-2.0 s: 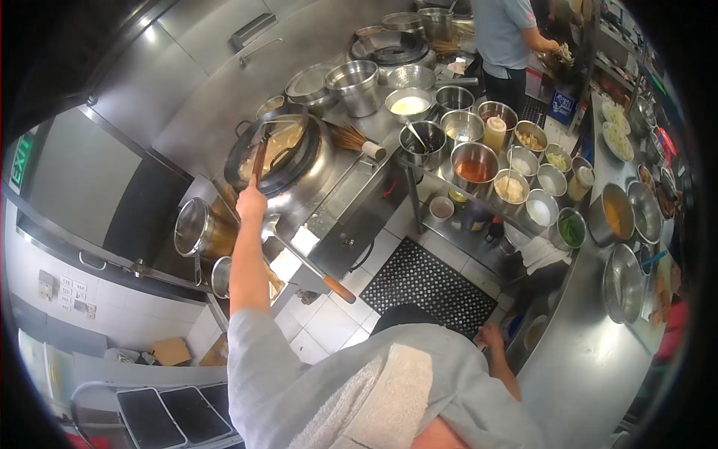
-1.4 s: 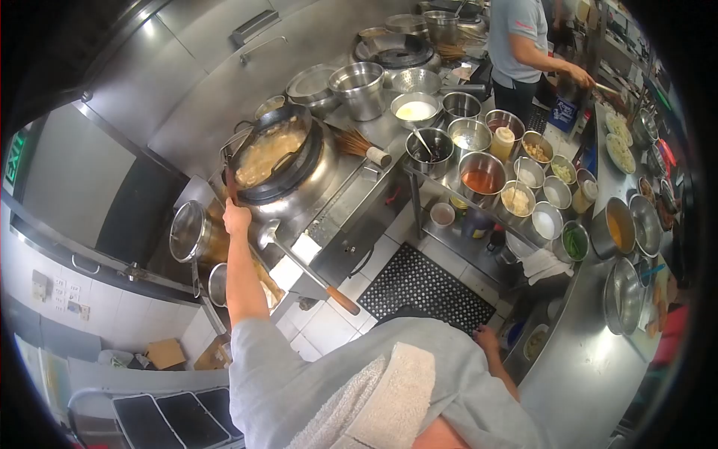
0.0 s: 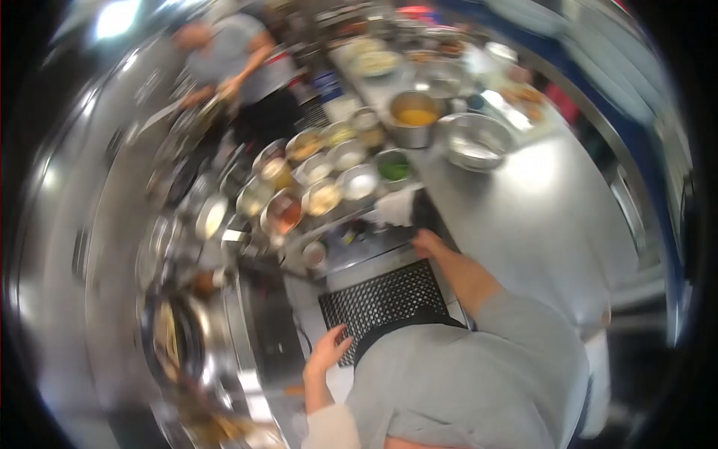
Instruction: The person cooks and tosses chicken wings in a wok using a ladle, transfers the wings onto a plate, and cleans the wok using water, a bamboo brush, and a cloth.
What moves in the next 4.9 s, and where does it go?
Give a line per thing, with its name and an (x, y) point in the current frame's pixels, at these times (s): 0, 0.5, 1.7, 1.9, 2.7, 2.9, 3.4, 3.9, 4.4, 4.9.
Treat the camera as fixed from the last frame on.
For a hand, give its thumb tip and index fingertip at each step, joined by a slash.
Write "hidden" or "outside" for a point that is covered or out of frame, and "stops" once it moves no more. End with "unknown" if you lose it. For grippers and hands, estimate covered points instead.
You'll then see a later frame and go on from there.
wooden-handled wire skimmer: hidden hidden (161, 354) (161, 354) (161, 354) (161, 354) (161, 354) (159, 354) (135, 377) (161, 370)
left hand: (353, 342)/(343, 327) (315, 403)/(309, 393) (374, 367)/(372, 365) (371, 371)/(370, 369) (368, 367)/(367, 368) (334, 381)/(345, 377) (297, 404)/(300, 406) (201, 388)/(192, 391) (171, 405)/(173, 405) (176, 392)/(178, 391)
right hand: (413, 241)/(414, 243) (400, 199)/(400, 203) (423, 194)/(422, 190) (423, 194)/(421, 189) (425, 192)/(421, 186) stops

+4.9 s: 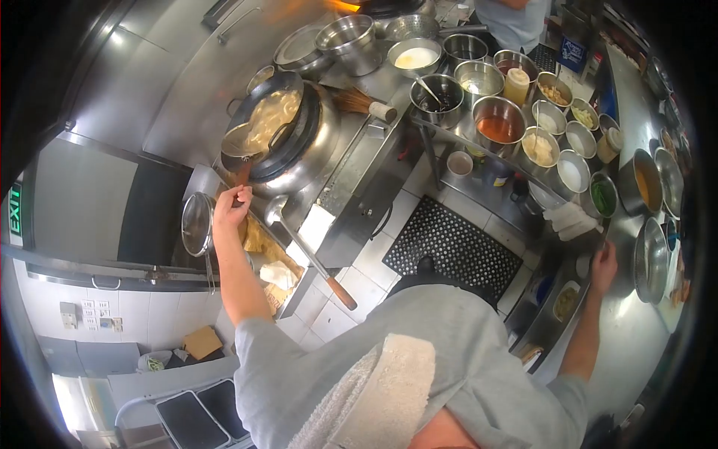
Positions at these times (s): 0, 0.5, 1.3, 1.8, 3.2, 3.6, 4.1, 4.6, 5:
wooden-handled wire skimmer: (243, 155) (251, 128) (259, 113) (221, 140) (256, 127) (255, 139) stops
left hand: (240, 186)/(244, 187) (251, 183)/(253, 184) (265, 182)/(264, 178) (239, 179)/(235, 176) (264, 194)/(253, 186) (328, 204)/(319, 191) (429, 288)/(427, 276) (429, 283)/(425, 276) (422, 293)/(418, 288)
right hand: (603, 251)/(607, 242) (603, 249)/(606, 240) (602, 251)/(607, 241) (603, 250)/(606, 242) (602, 251)/(606, 243) (601, 253)/(605, 243) (592, 257)/(595, 249) (581, 259)/(583, 248) (564, 221)/(578, 226)

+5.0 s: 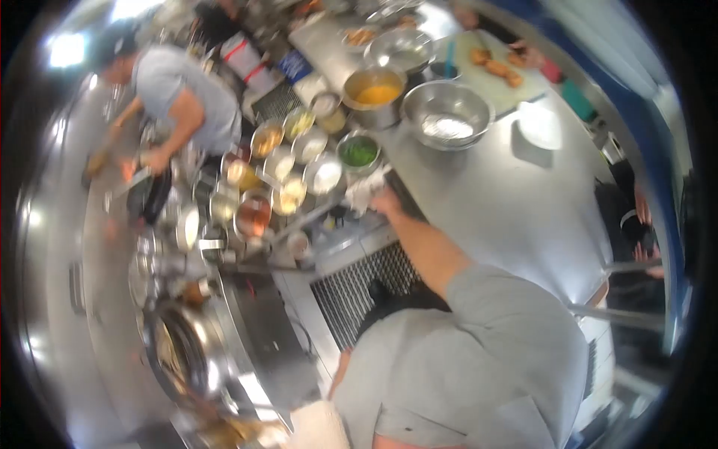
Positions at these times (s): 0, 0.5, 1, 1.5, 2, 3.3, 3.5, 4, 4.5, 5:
gray water bottle with black cap: hidden hidden hidden (345, 237) (375, 284) (296, 350) (330, 336) (305, 390) (267, 363) (234, 328)
left hand: (356, 352)/(353, 350) (347, 293)/(350, 293) (329, 220)/(336, 221) (343, 236)/(346, 239) (335, 294)/(340, 294) (321, 362)/(290, 331) (338, 356)/(303, 324) (216, 354)/(199, 316) (155, 358)/(127, 317) (103, 316)/(86, 286)
right hand: (369, 198)/(385, 182) (372, 213)/(374, 185) (409, 213)/(407, 197) (407, 213)/(404, 199) (390, 292)/(371, 260) (287, 338)/(272, 327) (259, 295)/(246, 273) (400, 219)/(397, 208) (404, 220)/(401, 214) (404, 220)/(402, 215)

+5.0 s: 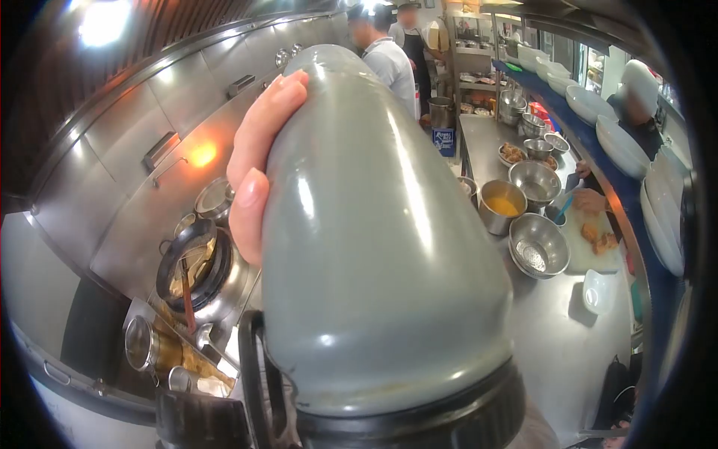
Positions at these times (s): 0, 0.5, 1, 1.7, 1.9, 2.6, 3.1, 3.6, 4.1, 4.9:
gray water bottle with black cap: (381, 258) (385, 246) (371, 245) (365, 249) (364, 248) (359, 289) (376, 317) (339, 308) (374, 313) hidden
left hand: (297, 171)/(288, 145) (300, 158)/(285, 135) (297, 158)/(280, 135) (295, 163)/(274, 139) (296, 162)/(273, 138) (312, 196)/(281, 165) (382, 338)/(371, 308) (341, 333)/(338, 302) (367, 333)/(368, 305) (347, 429)/(345, 429)
right hand: (470, 301)/(470, 297) (470, 301)/(470, 297) (469, 301)/(469, 297) (469, 302)/(469, 298) (470, 302)/(469, 298) (462, 295)/(463, 290) (361, 259)/(347, 265) (354, 302)/(353, 286) (371, 314)/(378, 293) (407, 293)/(414, 288)

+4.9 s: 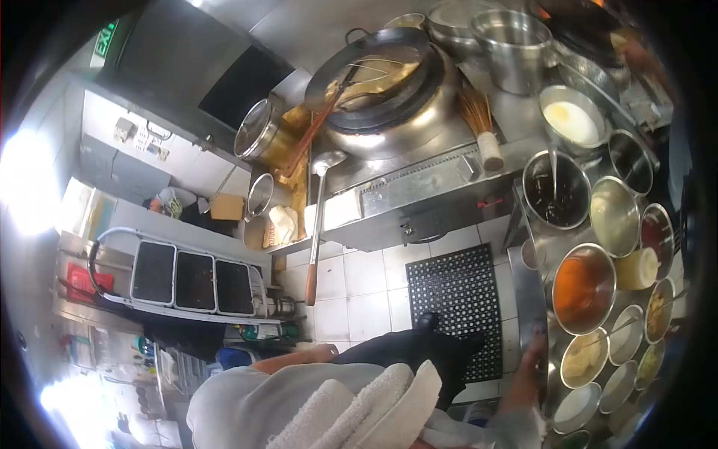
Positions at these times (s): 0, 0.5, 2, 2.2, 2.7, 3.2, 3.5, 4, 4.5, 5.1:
wooden-handled wire skimmer: (342, 88) (342, 88) (295, 80) (281, 70) (307, 98) (320, 88) (319, 85) (342, 83) (325, 86) (317, 87)
metal-handled fine mesh strainer: (254, 129) (254, 129) (367, 50) (369, 39) (387, 54) (372, 37) (387, 32) (388, 37) (360, 5) (249, 131)
left hand: (335, 361)/(337, 355) (316, 322)/(316, 321) (276, 144)/(274, 142) (256, 133)/(254, 130) (257, 133)/(260, 138) (287, 114)/(286, 117) (280, 126)/(281, 129) (290, 121)/(292, 125) (292, 140)/(292, 145) (311, 158)/(300, 165)
right hand: (534, 331)/(542, 335) (216, 197)/(241, 205) (432, 61)/(421, 47) (436, 52)/(422, 32) (420, 104)/(415, 82) (409, 56)/(399, 41) (430, 24)/(417, 20) (387, 128)/(393, 101) (338, 86)/(344, 70) (224, 170)/(228, 186)

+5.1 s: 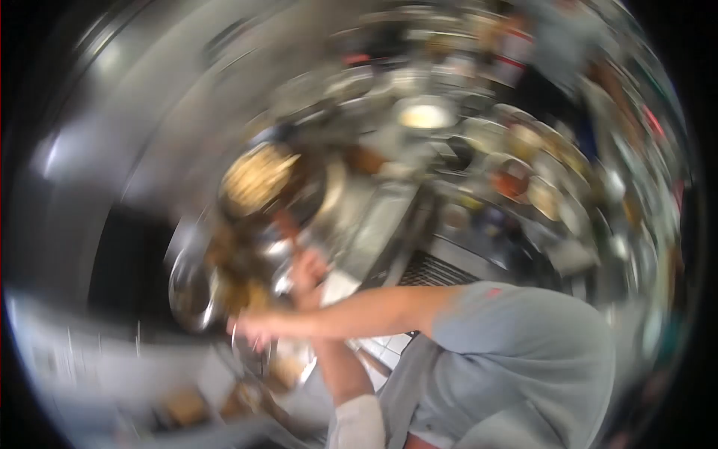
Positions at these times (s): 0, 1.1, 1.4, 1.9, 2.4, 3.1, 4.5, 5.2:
wooden-handled wire skimmer: (267, 196) (268, 200) (239, 190) (235, 173) (179, 268) hidden (196, 306) (196, 306)
long steel ladle with wooden grip: (330, 321) (330, 321) (330, 321) (330, 321) (330, 321) (330, 321) (322, 165) (268, 183)
perforated steel colander bowl: hidden (623, 182) (339, 135) (269, 150) (366, 138) (660, 275) hidden hidden
folded white cloth: (296, 347) (296, 347) (296, 347) (296, 347) (296, 347) (296, 347) (296, 347) (310, 349)
left hand: (312, 252)/(308, 263) (313, 247)/(310, 254) (287, 263)/(285, 260) (289, 270)/(283, 268) (227, 321)/(225, 321) (279, 328)/(273, 315) (287, 368)/(289, 368) (308, 348)/(310, 339)
right hand: (234, 319)/(245, 336) (636, 219)/(637, 218) (383, 115)/(391, 120) (291, 135)/(298, 139) (412, 148)/(421, 151) (655, 304)/(654, 307) (340, 183)/(335, 177) (259, 174)/(268, 171)

